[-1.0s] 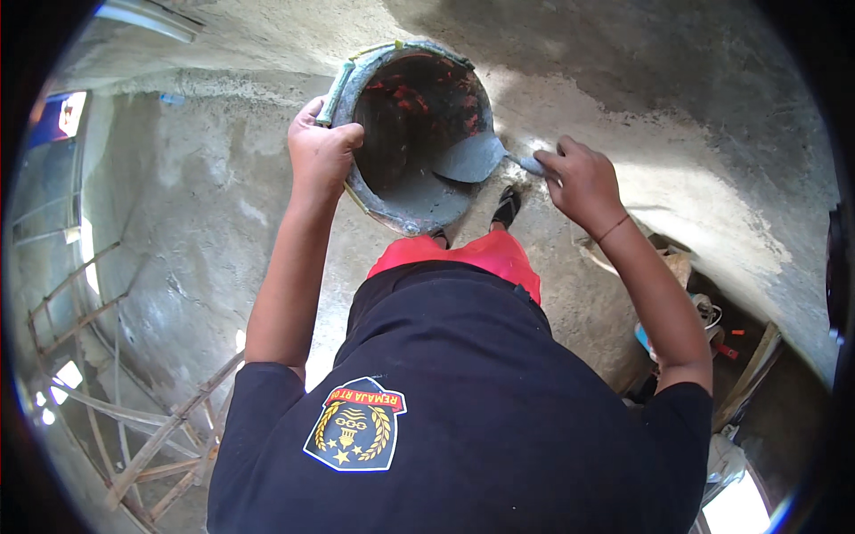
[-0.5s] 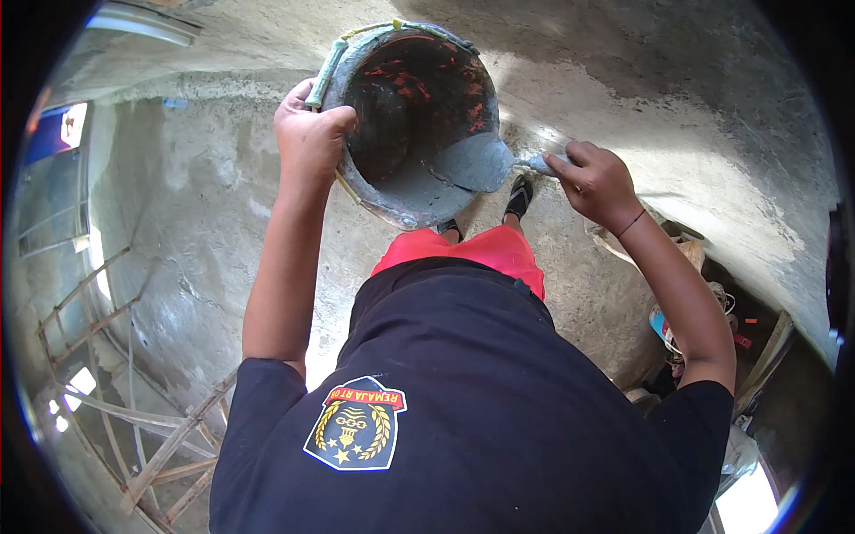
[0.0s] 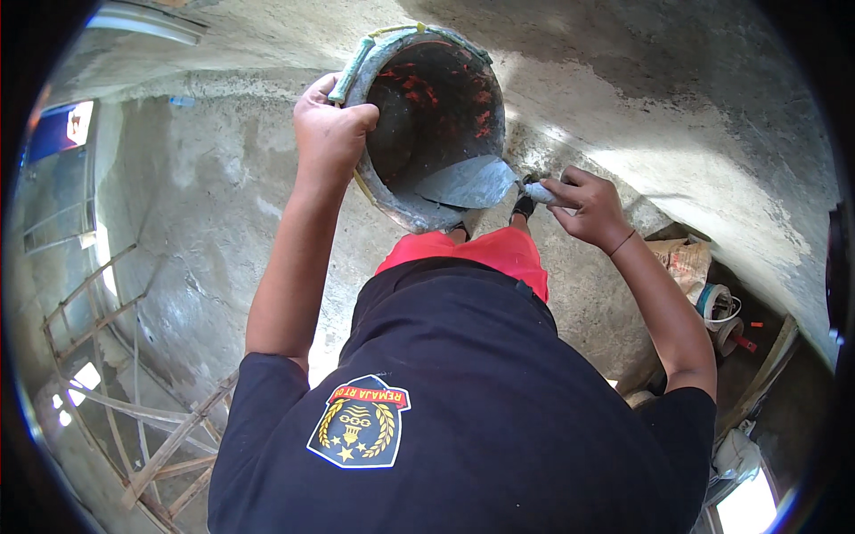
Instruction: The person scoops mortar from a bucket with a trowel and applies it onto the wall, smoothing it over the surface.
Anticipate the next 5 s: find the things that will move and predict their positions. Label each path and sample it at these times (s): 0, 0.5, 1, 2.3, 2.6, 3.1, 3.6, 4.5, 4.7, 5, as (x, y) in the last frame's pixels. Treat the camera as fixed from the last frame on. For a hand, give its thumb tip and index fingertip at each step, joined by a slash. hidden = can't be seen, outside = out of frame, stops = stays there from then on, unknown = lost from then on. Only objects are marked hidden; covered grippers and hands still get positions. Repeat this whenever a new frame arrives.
black mortar bucket: (422, 125) (427, 130) (445, 128) (475, 123) (469, 122) (468, 119) (466, 127) stops
metal trowel: (490, 183) (529, 154) (491, 172) (622, 146) (640, 135) (646, 129) (644, 130) (642, 132) (639, 132) (635, 134)
left hand: (370, 110)/(371, 82) (370, 108)/(373, 81) (384, 97)/(389, 68) (421, 118)/(414, 101) (414, 122)/(406, 107) (409, 122)/(400, 106) (409, 126)/(401, 112) (404, 132)/(396, 119) stops
right hand: (557, 206)/(546, 183) (602, 188)/(590, 167) (559, 188)/(544, 173) (631, 198)/(643, 190) (649, 185)/(658, 176) (655, 175)/(663, 166) (658, 181)/(666, 170) (655, 177)/(662, 170) (654, 183)/(663, 171) (646, 179)/(655, 170)

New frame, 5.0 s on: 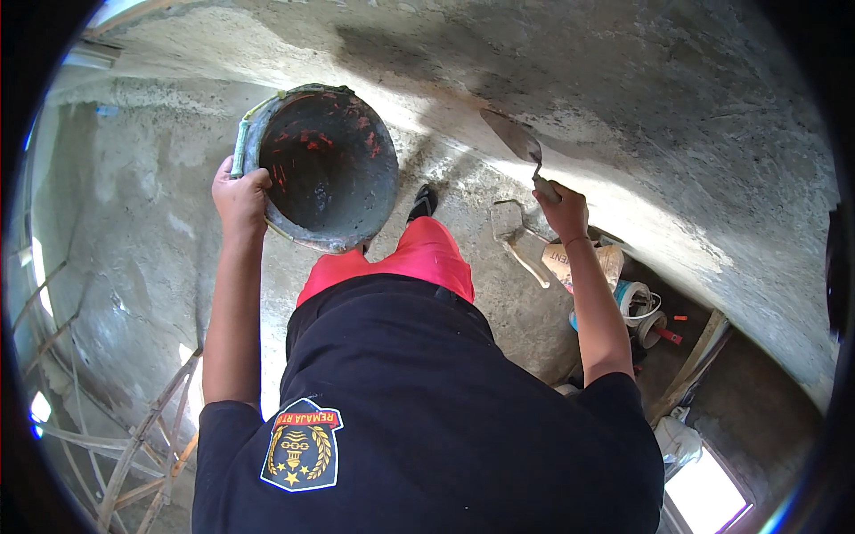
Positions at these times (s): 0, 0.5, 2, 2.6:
metal trowel: (525, 147) (532, 148) (547, 143) (422, 159)
right hand: (534, 193)/(547, 183) (542, 197)/(553, 186) (553, 192)/(564, 186) (472, 210)/(469, 185)

